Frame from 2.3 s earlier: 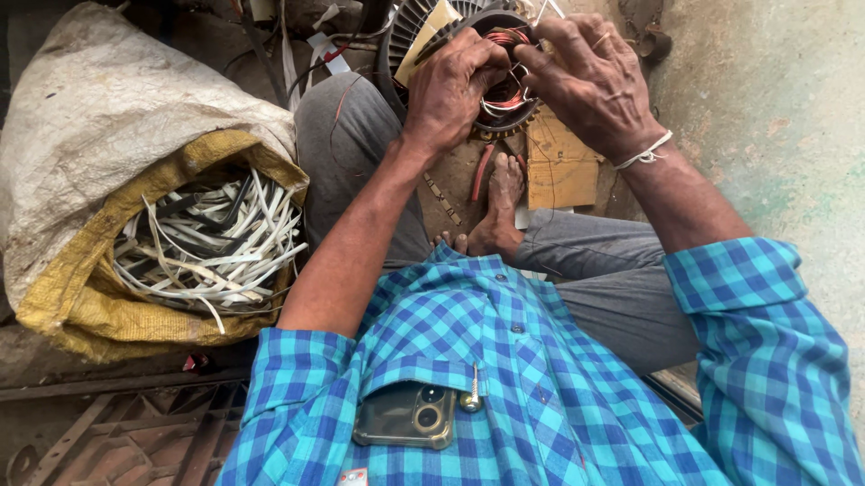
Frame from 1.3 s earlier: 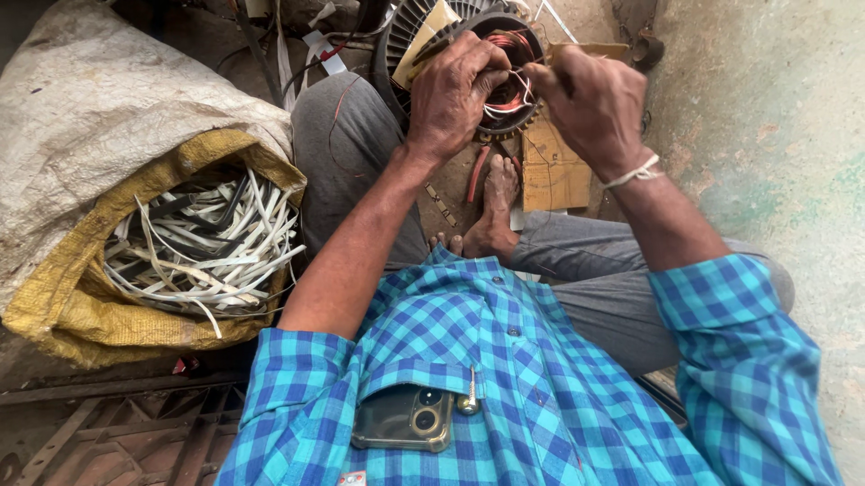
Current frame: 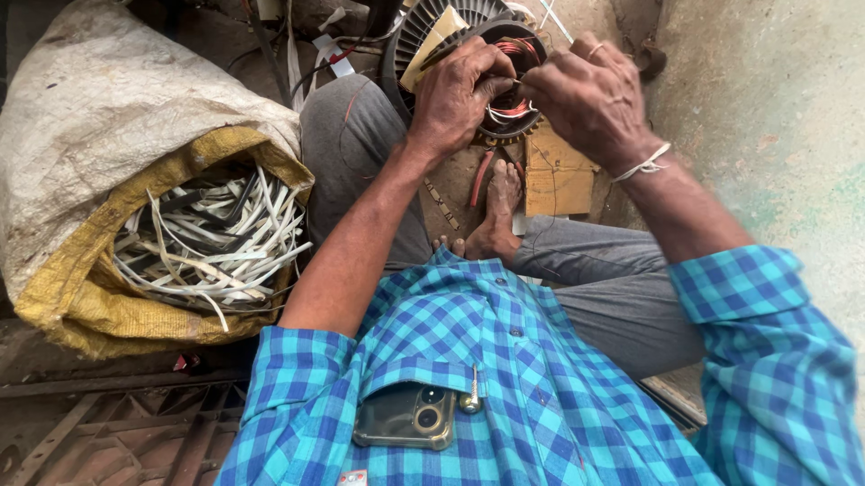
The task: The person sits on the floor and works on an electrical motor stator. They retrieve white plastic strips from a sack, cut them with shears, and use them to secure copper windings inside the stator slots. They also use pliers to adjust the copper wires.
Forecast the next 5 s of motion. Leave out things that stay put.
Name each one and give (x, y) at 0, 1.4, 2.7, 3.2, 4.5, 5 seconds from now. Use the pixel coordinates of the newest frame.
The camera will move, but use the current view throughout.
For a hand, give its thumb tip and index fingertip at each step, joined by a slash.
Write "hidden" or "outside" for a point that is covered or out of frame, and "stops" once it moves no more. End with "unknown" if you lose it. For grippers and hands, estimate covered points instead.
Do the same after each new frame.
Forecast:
twisted copper wire strand: (520, 82) (525, 88) (519, 99) (522, 102) hidden (580, 84)
left hand: (510, 82)/(509, 77) (510, 88)/(507, 81) (511, 102)/(510, 92) (515, 99)/(512, 87) (523, 79)/(513, 69) (532, 64)/(519, 59)
right hand: (526, 82)/(535, 85) (550, 88)/(545, 80) (539, 119)/(533, 103) (549, 119)/(540, 93) (531, 116)/(527, 112) (516, 142)/(518, 137)

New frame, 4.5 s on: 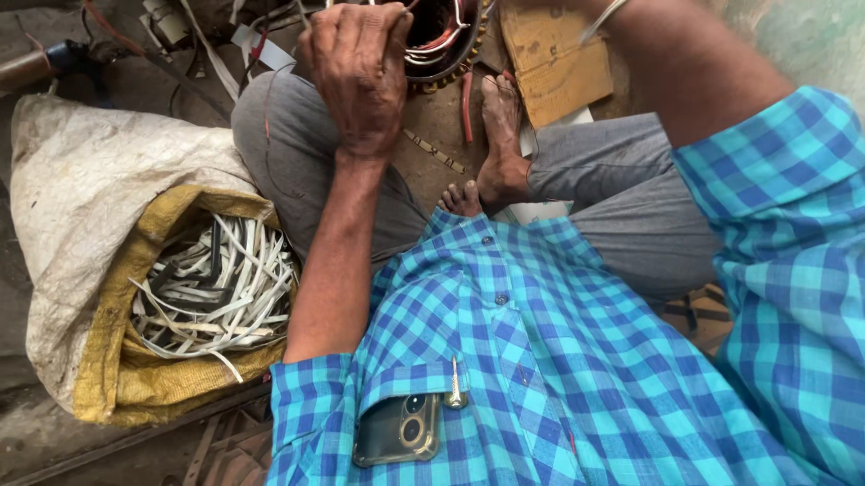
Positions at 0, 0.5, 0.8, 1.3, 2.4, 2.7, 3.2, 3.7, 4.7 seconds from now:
red-handled pliers: (469, 86) (469, 86) (471, 78) (453, 113) (479, 114) (498, 65) (463, 28) (452, 23) outside
left hand: (411, 17)/(398, 9) outside outside outside outside (397, 6)/outside (396, 6)/outside (401, 10)/outside (409, 7)/outside
right hand: (474, 27)/(470, 23) (486, 52)/(488, 44) (476, 45)/(489, 8) (451, 81)/(480, 40) (473, 175)/(471, 170) (507, 122)/(500, 106) (477, 79)/(486, 54) (460, 78)/(486, 67) (560, 24)/(561, 34)

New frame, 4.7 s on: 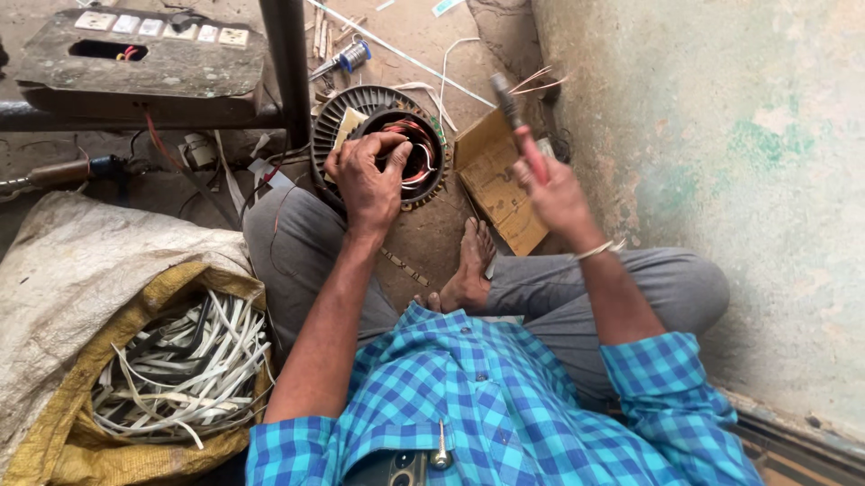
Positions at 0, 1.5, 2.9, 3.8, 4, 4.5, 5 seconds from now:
red-handled pliers: (522, 132) (477, 182) (471, 163) (480, 162) (474, 165) (497, 196) (473, 164)
left hand: (412, 146)/(402, 140) (411, 164)/(404, 161) (415, 165)/(413, 158) (417, 168)/(418, 159) (418, 169)/(419, 159) (430, 173)/(429, 168) (404, 163)/(401, 149)
right hand: (515, 165)/(516, 173) (504, 189)/(511, 197) (497, 188)/(503, 157) (513, 184)/(508, 156) (502, 188)/(502, 156) (521, 218)/(517, 219) (511, 186)/(509, 157)

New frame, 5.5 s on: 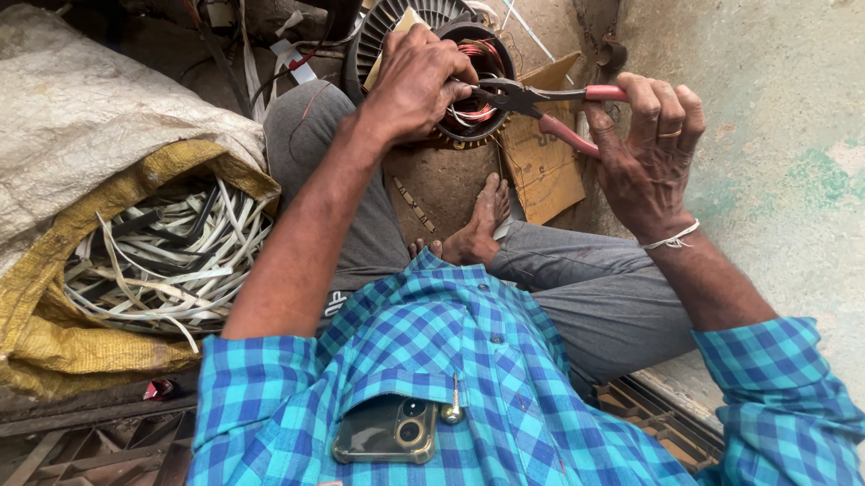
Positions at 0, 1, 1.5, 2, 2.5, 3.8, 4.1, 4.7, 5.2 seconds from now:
red-handled pliers: (543, 104) (518, 144) (542, 135) (537, 115) (538, 113) (538, 116) (536, 121) (585, 103) (496, 129)
left hand: (470, 92)/(473, 86) (463, 100)/(472, 101) (461, 95)/(467, 79) (472, 90)/(477, 77) (473, 89)/(478, 76) (480, 93)/(480, 82) (480, 86)/(479, 86) (452, 69)/(469, 71) (483, 99)/(486, 59)
right hand: (591, 131)/(596, 113) (568, 173)/(569, 201) (592, 179)/(595, 152) (597, 139)/(595, 107) (593, 137)/(594, 106) (595, 133)/(603, 108) (590, 151)/(601, 130) (602, 144)/(600, 163) (498, 142)/(501, 150)

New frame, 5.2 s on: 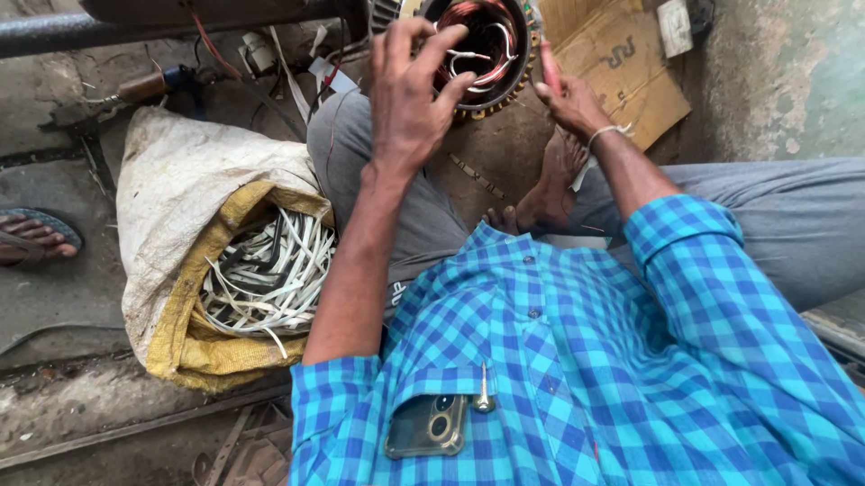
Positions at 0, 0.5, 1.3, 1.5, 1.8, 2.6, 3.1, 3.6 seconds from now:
left hand: (467, 79)/(452, 38) (458, 64)/(445, 45) (462, 59)/(440, 59) (457, 55)/(438, 59) (455, 54)/(436, 47) (438, 46)/(419, 33) (442, 43)/(426, 29) (435, 45)/(421, 31)
right hand: (539, 86)/(546, 92) (570, 35)/(571, 33) (496, 68)/(500, 56) (503, 65)/(505, 54) (489, 63)/(486, 45) (430, 23)/(415, 20) (422, 39)/(437, 22) (428, 48)/(434, 30)

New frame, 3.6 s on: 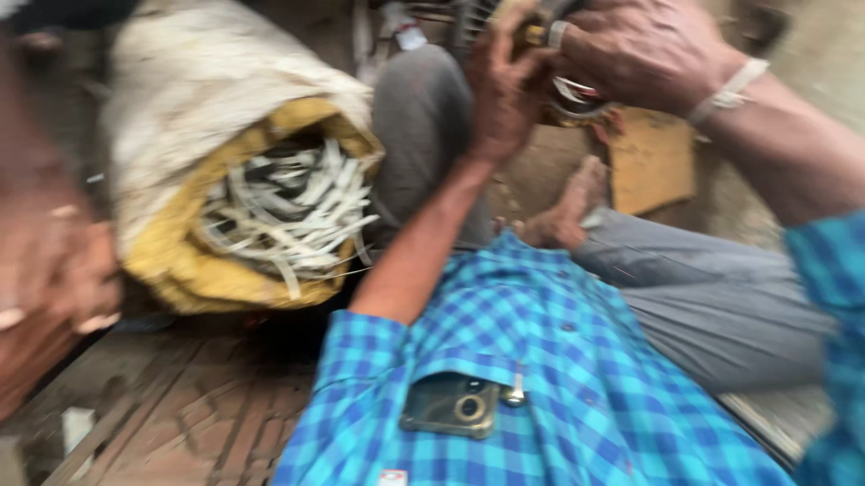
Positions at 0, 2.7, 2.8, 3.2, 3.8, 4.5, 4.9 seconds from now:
smartphone in a clear case: (450, 405) (485, 385) (531, 419) (584, 178) (580, 156) (590, 213) (589, 214)
left hand: (559, 67)/(556, 49) (554, 139)/(540, 126) (552, 148)/(544, 132) (538, 159)/(595, 145) (575, 217)/(573, 205) (574, 255)/(566, 213) (583, 256)/(573, 210)
right hand: (570, 66)/(583, 54) (509, 402)/(492, 356) (538, 415)/(514, 379) (530, 309)/(509, 281) (494, 378)/(455, 350) (498, 344)/(499, 307) (481, 349)/(465, 307)

